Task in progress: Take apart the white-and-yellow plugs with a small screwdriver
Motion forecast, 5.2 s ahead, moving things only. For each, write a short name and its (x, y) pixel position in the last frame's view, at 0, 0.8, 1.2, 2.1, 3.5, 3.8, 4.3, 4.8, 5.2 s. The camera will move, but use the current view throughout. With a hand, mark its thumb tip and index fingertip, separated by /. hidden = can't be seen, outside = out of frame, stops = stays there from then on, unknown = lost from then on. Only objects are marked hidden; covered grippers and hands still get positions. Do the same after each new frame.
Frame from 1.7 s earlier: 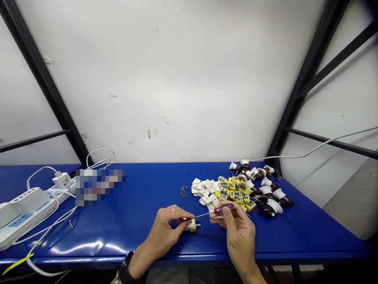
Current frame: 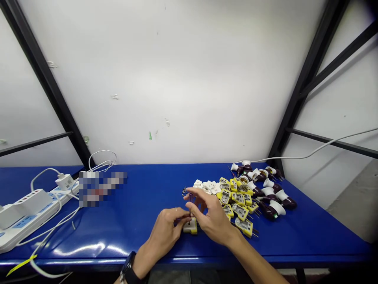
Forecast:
small screwdriver: (191, 202) (188, 202) (187, 202) (211, 197) (222, 245) (212, 239) (210, 236) (207, 234) (204, 235)
white-and-yellow plug: (191, 226) (191, 227) (191, 227) (190, 224) (149, 184) stops
yellow plug body: hidden hidden hidden hidden (208, 240) (200, 234) (198, 230) (196, 229) (194, 231)
white plug cover: hidden hidden hidden hidden hidden hidden (196, 209) (192, 228) (190, 230)
left hand: (188, 216)/(193, 223) (187, 216)/(190, 223) (185, 217)/(191, 225) (191, 229)/(196, 219) (203, 206)/(208, 200) (207, 204)/(210, 202) (196, 212)/(198, 207) (191, 232)/(196, 226) (192, 235)/(195, 229)
right hand: (187, 203)/(184, 193) (186, 206)/(182, 198) (185, 206)/(181, 199) (211, 192)/(208, 192) (214, 246)/(207, 234) (206, 241)/(198, 229) (205, 239)/(201, 211) (202, 240)/(198, 210) (200, 240)/(196, 212)

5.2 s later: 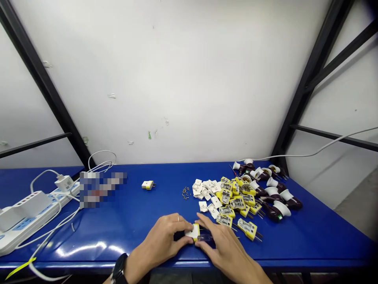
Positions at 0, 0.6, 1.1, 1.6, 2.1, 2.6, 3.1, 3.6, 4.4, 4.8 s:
small screwdriver: (206, 237) (210, 240) (223, 231) (222, 208) (220, 210) (218, 206) (200, 206) (197, 207) (194, 207) (193, 207)
left hand: (193, 238)/(195, 231) (187, 196)/(189, 198) (185, 192)/(187, 195) (193, 213)/(196, 218) (193, 216)/(197, 219) (194, 220)/(199, 219) (190, 227)/(198, 225) (192, 224)/(197, 225) (190, 222)/(195, 232) (190, 223)/(195, 228)
right hand: (201, 242)/(197, 213) (205, 244)/(198, 220) (219, 229)/(213, 221) (236, 200)/(229, 200) (230, 202)/(224, 203) (224, 197)/(218, 200) (194, 201)/(194, 207) (188, 205)/(192, 211) (190, 205)/(184, 202) (188, 206)/(184, 207)

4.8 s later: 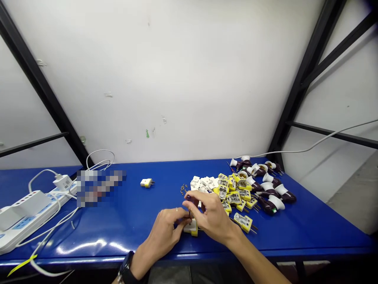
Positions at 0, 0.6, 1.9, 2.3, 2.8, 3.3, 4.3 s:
small screwdriver: (190, 202) (188, 200) (230, 191) (238, 200) (243, 198) (198, 216) (204, 223)
yellow plug body: (193, 229) (193, 230) (185, 224) (143, 197) stops
white plug cover: (190, 226) (190, 227) (182, 222) (141, 196) stops
yellow plug body: hidden hidden hidden hidden (237, 203) (191, 224) (194, 222)
white plug cover: (201, 202) (201, 202) (201, 202) (201, 202) (200, 203) (178, 206) (173, 207)
left hand: (187, 218)/(192, 223) (186, 217)/(190, 228) (179, 226)/(184, 220) (142, 199)/(142, 190) (201, 220)/(207, 210) (177, 207)/(184, 203) (170, 208)/(176, 202)
right hand: (185, 202)/(181, 202) (185, 203)/(182, 196) (223, 187)/(217, 184) (239, 200)/(230, 192) (242, 196)/(236, 192) (196, 216)/(193, 216) (195, 229)/(193, 215)

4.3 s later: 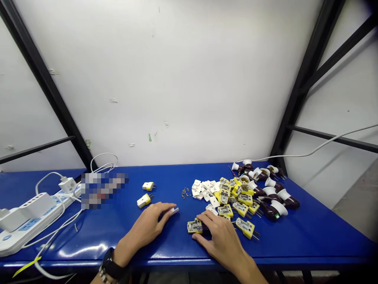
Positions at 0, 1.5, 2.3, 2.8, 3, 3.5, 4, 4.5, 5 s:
small screwdriver: (206, 228) (205, 234) (208, 221) (224, 216) (223, 216) (223, 214) (213, 213) (197, 207) (194, 207)
white plug cover: (174, 211) (193, 227) stops
left hand: (171, 212)/(177, 206) (191, 236)/(197, 222) (184, 197)/(185, 199) (194, 212)/(197, 216) (197, 217)/(203, 220) (197, 219)/(201, 218) (194, 224)/(202, 220) (192, 223)/(197, 224) (191, 222)/(195, 224)
right hand: (196, 234)/(194, 220) (195, 241)/(195, 222) (204, 221)/(200, 218) (238, 209)/(230, 208) (236, 208)/(228, 208) (238, 208)/(230, 208) (214, 206)/(208, 209) (192, 204)/(191, 210) (188, 205)/(190, 206)

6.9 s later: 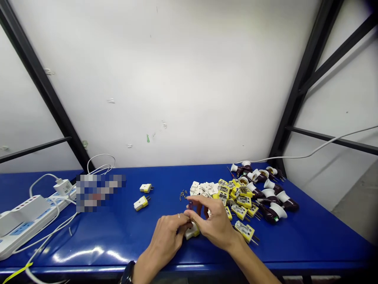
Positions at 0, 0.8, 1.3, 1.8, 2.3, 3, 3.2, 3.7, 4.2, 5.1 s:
small screwdriver: (191, 209) (242, 207) (234, 236) (231, 239) (207, 240) (208, 238) (207, 238) (208, 241) (211, 235) (220, 216)
yellow plug body: (193, 231) (163, 219) (142, 207) stops
white plug cover: (191, 230) (161, 218) (140, 206) stops
yellow plug body: (223, 228) (223, 228) (223, 228) (219, 228) (199, 232) (194, 231) (196, 232) stops
white plug cover: (210, 213) (210, 213) (210, 213) (200, 223) (184, 228) (187, 220) (193, 229) stops
left hand: (185, 221)/(192, 231) (159, 224)/(162, 221) (164, 213)/(174, 206) (197, 224)/(199, 222) (183, 210)/(182, 221) (188, 223)/(187, 222) (194, 235)/(195, 229) (189, 214)/(194, 217) (179, 198)/(181, 202) (192, 211)/(195, 214)
right hand: (187, 208)/(184, 202) (232, 204)/(227, 202) (226, 238)/(221, 223) (229, 238)/(216, 228) (205, 241)/(196, 231) (203, 243)/(197, 218) (203, 243)/(198, 217) (203, 245)/(196, 225) (204, 236)/(199, 225) (233, 211)/(223, 211)

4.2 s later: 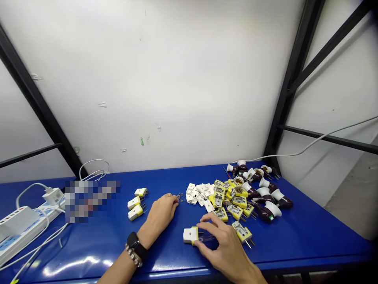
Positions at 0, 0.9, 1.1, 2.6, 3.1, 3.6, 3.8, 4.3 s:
small screwdriver: (207, 237) (213, 217) (214, 217) (212, 213) (211, 214) (203, 214) (197, 211) (191, 210)
left hand: (175, 201)/(177, 205) (186, 215)/(190, 216) (186, 216)/(189, 217) (185, 218)/(189, 218) (188, 221)/(190, 218) (191, 232)/(197, 227) (191, 230)/(196, 230) (189, 224)/(192, 235)
right hand: (200, 238)/(195, 228) (225, 212)/(217, 213) (226, 212)/(217, 212) (223, 206)/(216, 210) (222, 206)/(215, 210) (197, 207)/(197, 215) (191, 207)/(191, 216) (180, 211)/(184, 209)

